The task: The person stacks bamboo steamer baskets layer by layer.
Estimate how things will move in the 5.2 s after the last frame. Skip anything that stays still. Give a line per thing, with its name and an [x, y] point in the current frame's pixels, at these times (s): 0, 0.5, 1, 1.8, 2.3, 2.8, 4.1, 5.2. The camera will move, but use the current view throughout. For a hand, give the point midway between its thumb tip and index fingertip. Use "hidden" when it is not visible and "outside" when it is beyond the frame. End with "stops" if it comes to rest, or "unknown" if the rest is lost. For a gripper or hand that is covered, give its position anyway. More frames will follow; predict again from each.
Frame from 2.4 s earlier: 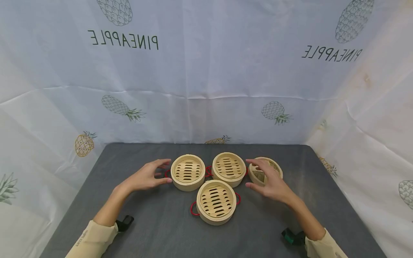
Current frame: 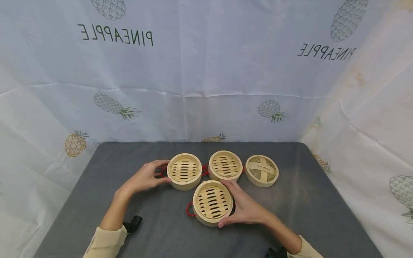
bamboo steamer basket with red handles: [213, 202] [212, 202] [213, 201] [211, 195] [206, 188] [202, 179] [192, 167] [189, 163]
right hand: [218, 203] [216, 203] [216, 202] [216, 195] [211, 188] [207, 179] [196, 167] [191, 162]

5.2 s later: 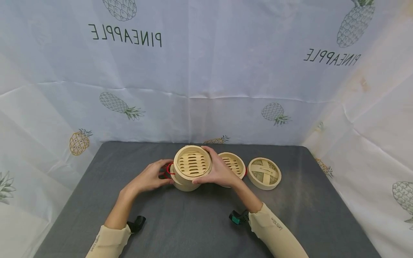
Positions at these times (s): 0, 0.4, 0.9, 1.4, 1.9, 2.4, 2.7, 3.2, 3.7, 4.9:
right hand: [196, 163] [195, 163] [193, 163] [191, 162] [190, 162] [191, 162] [191, 161] [194, 161] [200, 162] [222, 160]

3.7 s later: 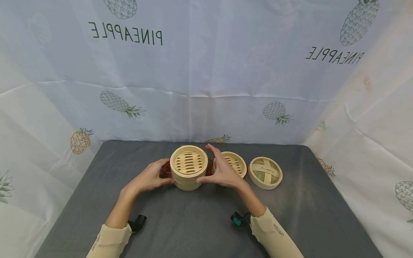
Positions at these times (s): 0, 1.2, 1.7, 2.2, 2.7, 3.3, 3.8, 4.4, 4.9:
right hand: [201, 161] [223, 159] [228, 163] [230, 166] [230, 166] [229, 166] [231, 166] [234, 165] [236, 165]

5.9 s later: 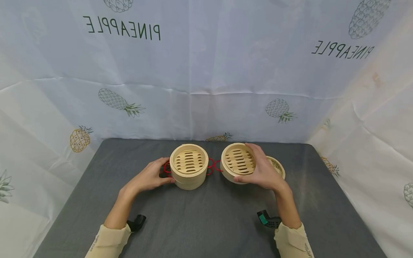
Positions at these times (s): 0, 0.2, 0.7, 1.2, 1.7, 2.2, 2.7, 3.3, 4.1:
bamboo steamer basket with red handles: [239, 162] [239, 161] [238, 159] [237, 157] [236, 157] [233, 155] [230, 154] [224, 152] [221, 152]
right hand: [240, 161] [240, 161] [240, 159] [238, 158] [237, 157] [235, 155] [231, 153] [225, 151] [222, 151]

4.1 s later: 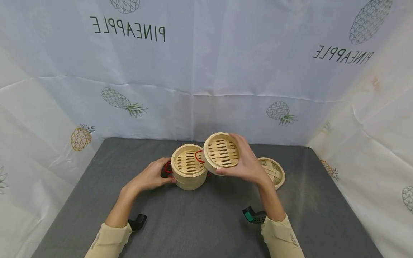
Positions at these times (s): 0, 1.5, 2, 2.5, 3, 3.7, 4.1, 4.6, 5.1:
bamboo steamer basket with red handles: [222, 153] [209, 150] [206, 150] [200, 149] [197, 149] [193, 150] [191, 151] stops
right hand: [223, 152] [210, 149] [207, 149] [201, 150] [198, 149] [193, 150] [191, 151] stops

